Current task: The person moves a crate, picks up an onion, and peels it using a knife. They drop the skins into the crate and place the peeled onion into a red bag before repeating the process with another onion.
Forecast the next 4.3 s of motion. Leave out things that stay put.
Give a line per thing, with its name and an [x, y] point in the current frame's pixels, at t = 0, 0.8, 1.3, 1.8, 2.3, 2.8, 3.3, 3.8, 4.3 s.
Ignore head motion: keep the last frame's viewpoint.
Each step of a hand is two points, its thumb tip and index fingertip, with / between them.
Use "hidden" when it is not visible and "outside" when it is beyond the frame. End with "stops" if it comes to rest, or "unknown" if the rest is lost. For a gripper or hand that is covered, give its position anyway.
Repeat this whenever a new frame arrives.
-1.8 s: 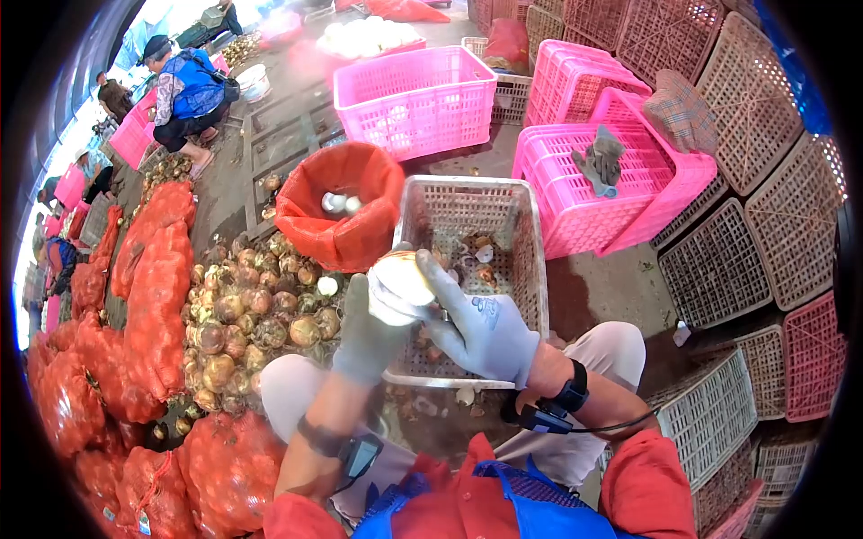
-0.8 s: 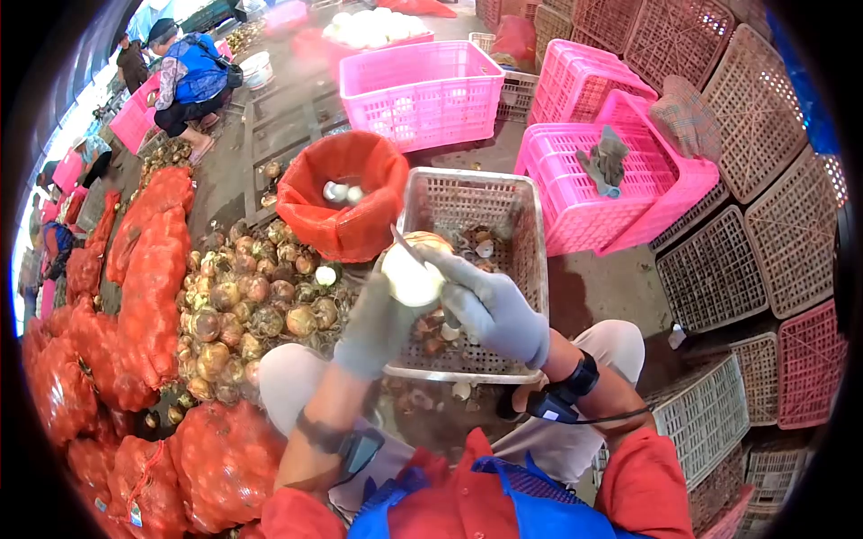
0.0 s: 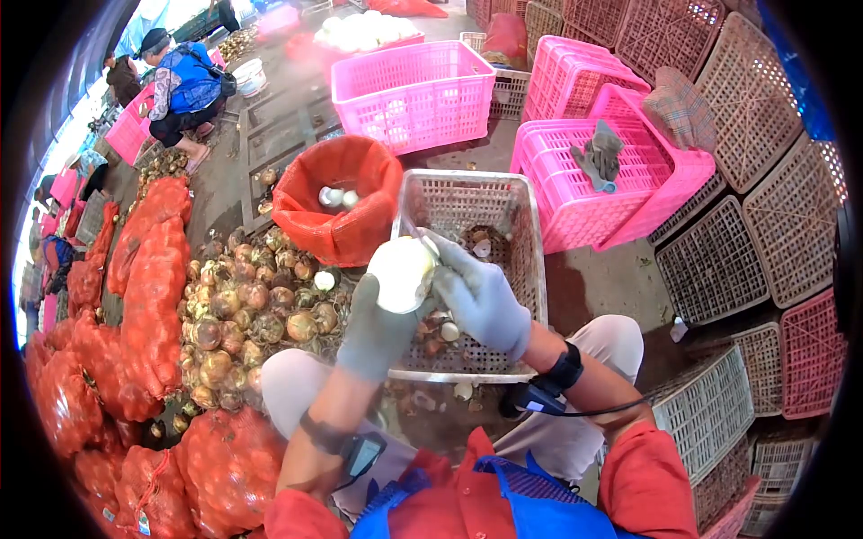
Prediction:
large pale onion: [402, 274] [401, 271] [408, 291] [413, 291] [413, 264] [383, 266] [419, 280] [383, 281] [398, 274]
curved peeling knife: [422, 245] [418, 295] [471, 227] [463, 250] [477, 244] [590, 182] [456, 266] [565, 217] [415, 281]
left hand: [370, 272]/[412, 240] [407, 290]/[395, 241] [415, 316]/[402, 235] [418, 319]/[407, 240] [391, 280]/[378, 219] [396, 288]/[372, 229] [441, 298]/[401, 238] [388, 304]/[373, 236] [417, 297]/[383, 232]
right hand: [440, 277]/[431, 225] [438, 300]/[434, 238] [473, 248]/[461, 213] [453, 284]/[453, 261] [459, 276]/[460, 273] [561, 217]/[523, 226] [450, 292]/[459, 267] [527, 272]/[525, 276] [430, 301]/[433, 242]

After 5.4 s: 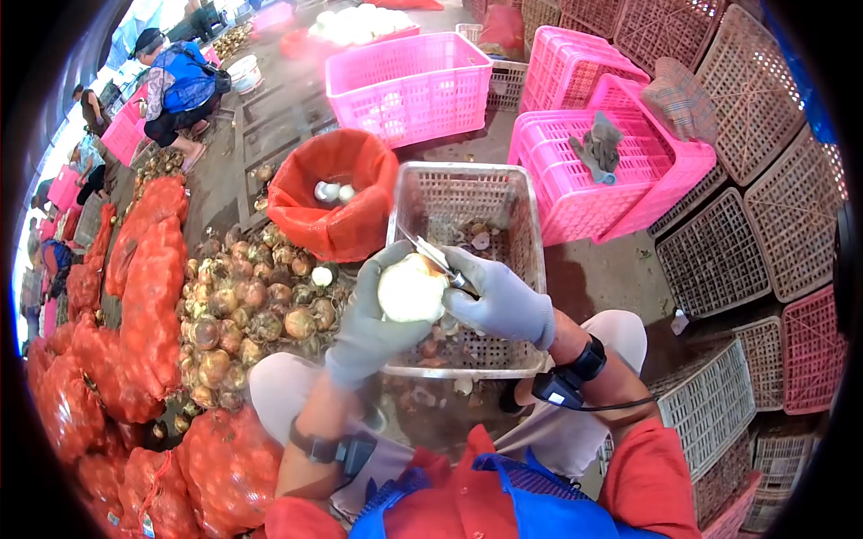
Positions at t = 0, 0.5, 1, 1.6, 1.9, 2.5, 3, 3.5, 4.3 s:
large pale onion: [413, 290] [420, 302] [429, 320] [425, 321] [422, 322] [406, 287] [402, 291] [379, 260] [373, 257]
curved peeling knife: [444, 267] [441, 271] [460, 247] [447, 287] [458, 267] [457, 271] [455, 257] [461, 242] [396, 274]
left hand: [433, 318]/[404, 245] [426, 327]/[416, 263] [413, 322]/[418, 267] [421, 321]/[430, 277] [407, 314]/[422, 269] [395, 290]/[393, 243] [381, 293]/[392, 242] [356, 260]/[389, 235] [368, 265]/[376, 233]
right hand: [447, 289]/[432, 259] [453, 294]/[445, 251] [459, 282]/[442, 270] [458, 310]/[444, 284] [456, 283]/[443, 268] [442, 292]/[432, 263] [441, 286]/[429, 268] [457, 269]/[447, 237] [413, 289]/[414, 221]

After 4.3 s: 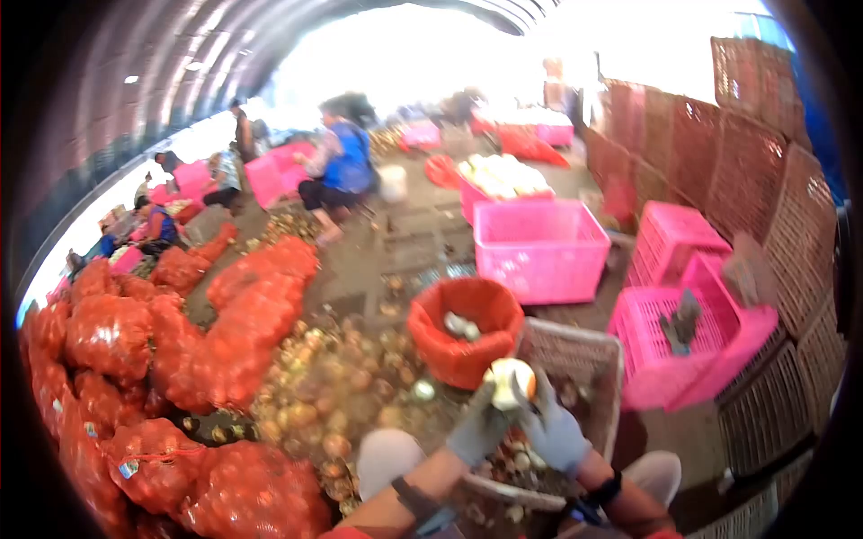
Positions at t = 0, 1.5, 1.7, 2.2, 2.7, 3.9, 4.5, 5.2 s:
large pale onion: [510, 383] [507, 381] [510, 385] [502, 387] [512, 408] [517, 432] [521, 422] [511, 434]
curved peeling knife: [522, 398] [563, 376] [542, 397] [574, 381] [534, 428] [549, 429] [553, 425] [575, 406]
left hand: [507, 386]/[514, 367] [503, 391]/[513, 368] [510, 393]/[520, 368] [502, 393]/[519, 368] [542, 425]/[519, 373] [544, 449]/[540, 398] [538, 435]/[546, 395] [538, 442]/[543, 398]
right hand: [531, 410]/[544, 365] [564, 399]/[563, 369] [544, 407]/[556, 365] [575, 391]/[572, 380] [549, 431]/[547, 423] [563, 423]/[564, 419] [564, 425]/[565, 422] [573, 432]/[571, 439]

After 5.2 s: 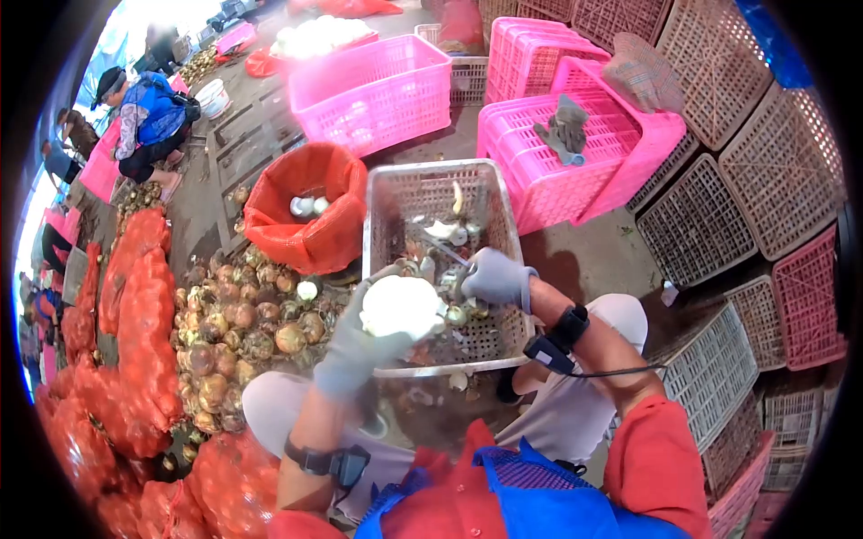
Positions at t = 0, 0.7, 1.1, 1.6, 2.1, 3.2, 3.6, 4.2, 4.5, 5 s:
large pale onion: [401, 309] [339, 239] [337, 203] stops
curved peeling knife: [454, 256] [479, 249] [485, 245] [441, 246] [435, 247] [427, 255] [407, 272] [399, 300] [395, 286] [431, 246]
large golden onion with roots: [290, 337] [290, 337] [290, 337] [288, 329] [297, 311] [340, 267] [333, 277] [354, 282] [337, 265] [366, 265]
left hand: [413, 328]/[398, 265] [309, 236]/[333, 224] [272, 298]/[260, 302] [297, 326]/[277, 319] [307, 297]/[294, 294] [297, 251]/[344, 234] [292, 262]/[340, 235] [345, 274]/[354, 244] [357, 262]/[319, 228] [336, 269]/[326, 226]
right hand: [464, 289]/[467, 298] [471, 267]/[451, 261] [476, 275]/[453, 266] [432, 271]/[415, 268] [423, 255]/[412, 247] [426, 279]/[405, 273] [414, 291]/[404, 318] [395, 311]/[403, 330] [400, 295]/[396, 325] [410, 269]/[404, 269]

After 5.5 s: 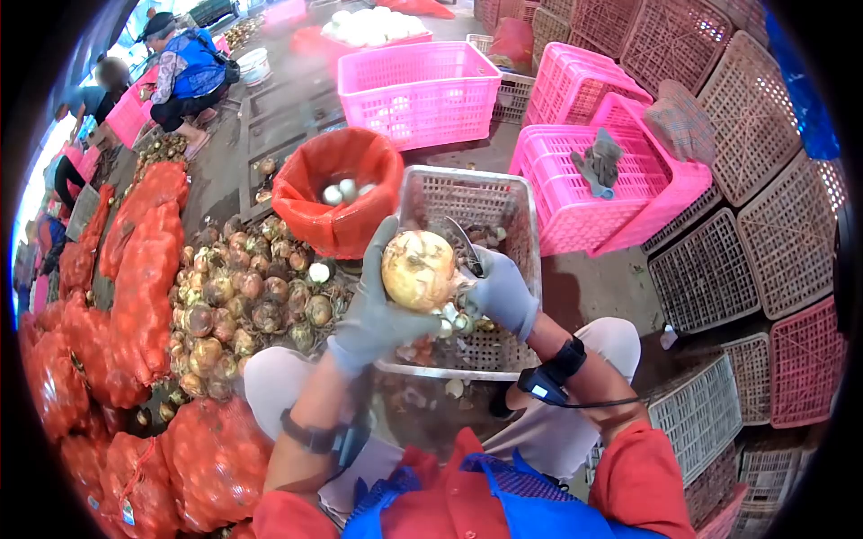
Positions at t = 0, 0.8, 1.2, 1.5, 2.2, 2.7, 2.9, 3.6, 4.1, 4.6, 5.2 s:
curved peeling knife: [469, 252] [505, 280] [462, 256] [466, 303] [484, 295] [471, 300] [459, 301] [445, 272] [455, 264] [487, 270] [487, 253]
large golden onion with roots: [419, 269] [421, 270] [423, 272] [437, 293] [451, 310] [420, 274] [421, 273] [423, 270] [415, 260] [425, 276] [432, 278]
left hand: [442, 321]/[399, 222] [421, 281]/[431, 240] [399, 256]/[428, 245] [445, 312]/[440, 261] [463, 335]/[446, 273] [434, 303]/[409, 235] [439, 299]/[412, 237] [420, 294]/[429, 241] [415, 259]/[420, 253] [401, 270]/[421, 234] [399, 276]/[411, 238]
right hand: [451, 267]/[449, 250] [504, 247]/[480, 258] [491, 300]/[478, 264] [479, 309]/[479, 301] [480, 286]/[476, 273] [476, 320]/[464, 325] [464, 327]/[451, 333] [456, 291]/[459, 234] [461, 292]/[449, 249] [494, 237]/[482, 264] [471, 225]/[443, 222]

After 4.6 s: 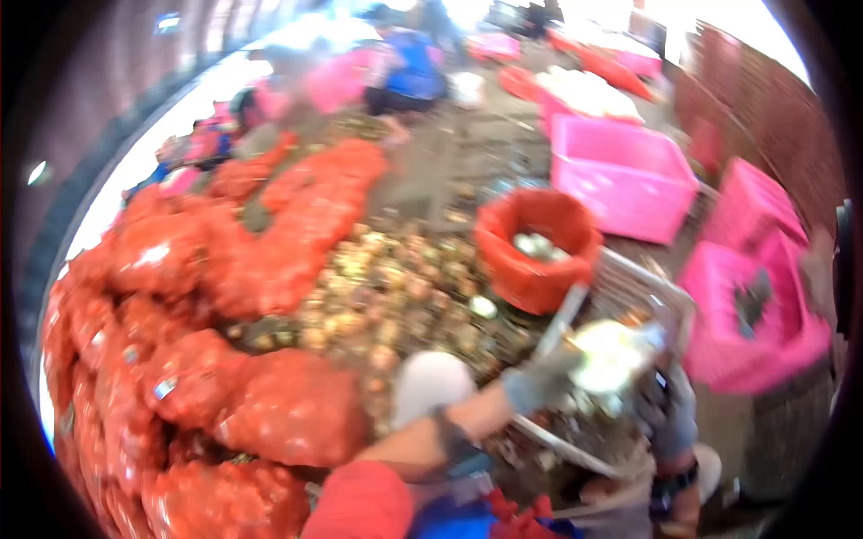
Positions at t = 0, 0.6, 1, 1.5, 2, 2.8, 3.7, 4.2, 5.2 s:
curved peeling knife: [658, 371] [657, 357] [683, 330] [664, 354] [667, 343] [617, 328] [639, 346] [683, 337] [646, 322]
large golden onion with roots: [605, 356] [608, 359] [602, 343] [607, 352] [599, 355] [582, 328] [577, 330] [564, 333] [544, 252]
left hand: [596, 345]/[613, 320] [592, 348]/[604, 320] [593, 315]/[625, 314] [594, 346]/[622, 334] [573, 336]/[609, 326] [625, 350]/[621, 317] [587, 340]/[593, 292] [567, 310]/[577, 310] [494, 312]/[485, 300]
right hand: [673, 347]/[658, 364] [657, 329]/[635, 317] [652, 339]/[654, 322] [633, 361]/[628, 348] [650, 340]/[649, 328] [615, 355]/[644, 312] [644, 354]/[641, 330] [681, 347]/[684, 315] [644, 317]/[644, 320]

